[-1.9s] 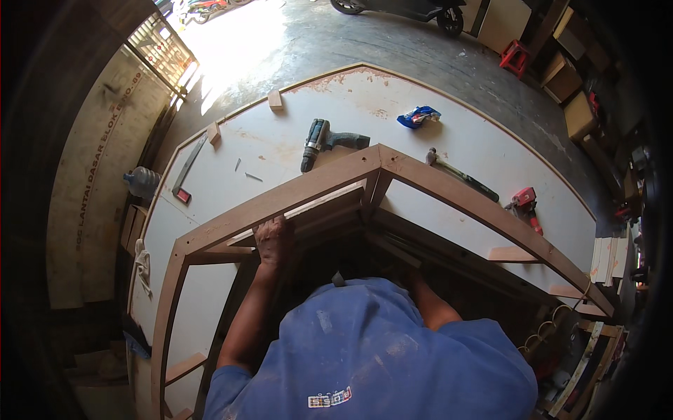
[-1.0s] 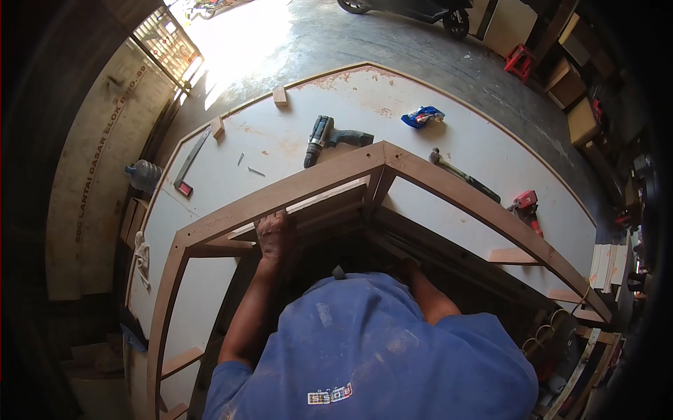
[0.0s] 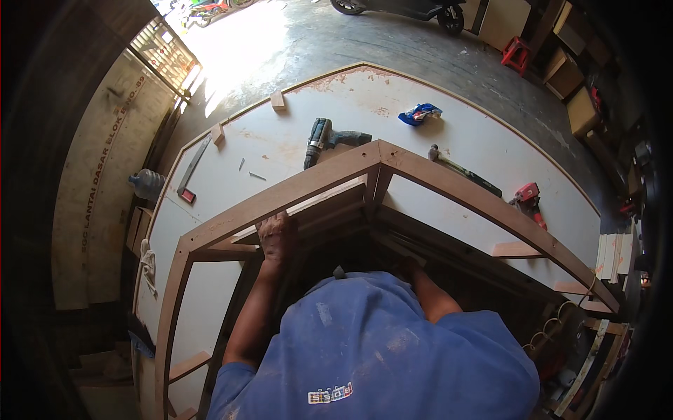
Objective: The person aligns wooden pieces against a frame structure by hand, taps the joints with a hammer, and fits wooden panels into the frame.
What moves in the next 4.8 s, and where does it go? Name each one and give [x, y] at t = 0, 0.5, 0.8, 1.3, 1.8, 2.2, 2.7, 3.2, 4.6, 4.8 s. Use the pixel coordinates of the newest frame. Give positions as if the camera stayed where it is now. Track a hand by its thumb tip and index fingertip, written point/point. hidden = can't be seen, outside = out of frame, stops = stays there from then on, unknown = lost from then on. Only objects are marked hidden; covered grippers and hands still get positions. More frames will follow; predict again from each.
rectangular plywood panel: [312, 209] [311, 227] [320, 235] [328, 244] [352, 278] [380, 300] [389, 293] [412, 280] [406, 303] [405, 306]
left hand: [294, 221]/[285, 214] [283, 243]/[278, 236] [291, 251]/[285, 246] [304, 242]/[294, 233] [349, 222]/[338, 190] [370, 206]/[361, 186] [371, 208]/[364, 190] [373, 207]/[370, 192] [366, 188]/[362, 184] [364, 184]/[360, 181]
right hand: [394, 268]/[398, 268] [390, 266]/[394, 267] [376, 257]/[378, 249] [358, 243]/[356, 245] [392, 283]/[387, 285] [410, 313]/[405, 315] [414, 305]/[411, 307] [435, 301]/[431, 301] [428, 324]/[429, 321] [424, 329]/[426, 325]

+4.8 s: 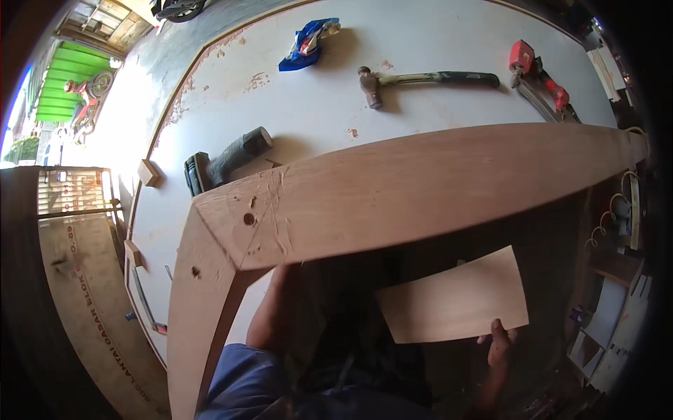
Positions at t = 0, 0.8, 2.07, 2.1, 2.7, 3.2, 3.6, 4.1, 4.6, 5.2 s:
rectangular plywood panel: [456, 302] [588, 245] [345, 25] [353, 35] [349, 62] [336, 63] [339, 70] [351, 53] [339, 58] [338, 59]
hammer with black grip: [429, 79] [429, 79] [429, 79] [429, 79] [429, 79] [429, 79] [429, 79] [429, 79] [415, 87] outside
left hand: [301, 200]/[296, 195] [300, 243]/[302, 245] [344, 21]/[298, 27] [365, 39]/[315, 30] [343, 85]/[346, 77] [341, 93]/[333, 87] [348, 100]/[343, 98] [356, 84]/[356, 86] [348, 80]/[347, 82] [344, 85]/[341, 85]

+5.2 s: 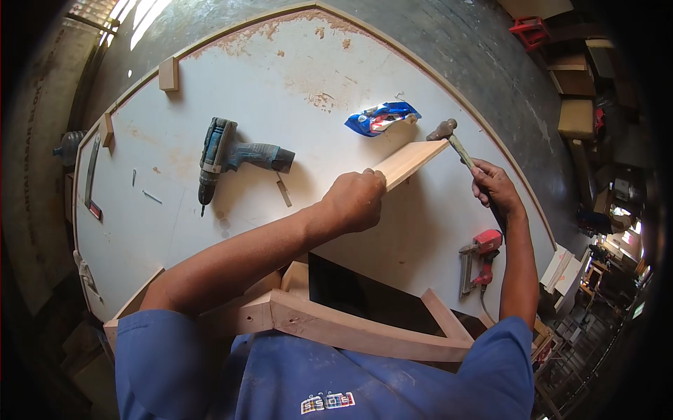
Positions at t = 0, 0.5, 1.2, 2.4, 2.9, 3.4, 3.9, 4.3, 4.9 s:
rectangular plywood panel: [389, 172] [390, 175] [389, 173] outside [218, 276] [221, 261] [221, 266] [221, 262] [219, 260]
hammer with black grip: [472, 168] [476, 165] [476, 182] [454, 216] stops
left hand: [372, 196]/[371, 190] [375, 198]/[376, 192] [374, 196]/[374, 192] outside/[196, 419] [206, 277]/[206, 272] [209, 260]/[209, 256] stops
right hand: [475, 168]/[467, 164] [478, 169]/[473, 163] [474, 179]/[470, 174] [491, 394]/[505, 377] [385, 366]/[387, 357] [382, 357]/[385, 348] [378, 349]/[380, 340] [371, 344]/[373, 335] [350, 338]/[353, 329]

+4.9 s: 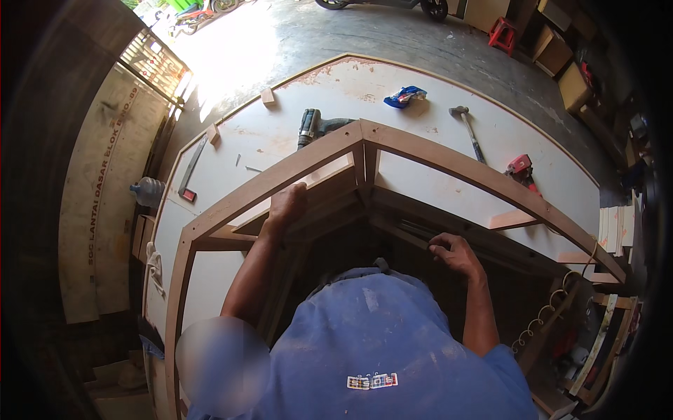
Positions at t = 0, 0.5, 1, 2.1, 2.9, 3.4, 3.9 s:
rectangular plywood panel: [310, 196] [332, 230] [335, 238] [308, 199] stops
left hand: [305, 197]/[300, 195] [316, 234]/[319, 224] [341, 268]/[309, 219] [298, 201]/[300, 196] [299, 197]/[301, 191] stops
right hand: [433, 247]/[433, 244] [366, 238]/[367, 225] [352, 228]/[351, 225] [405, 244]/[402, 246] stops

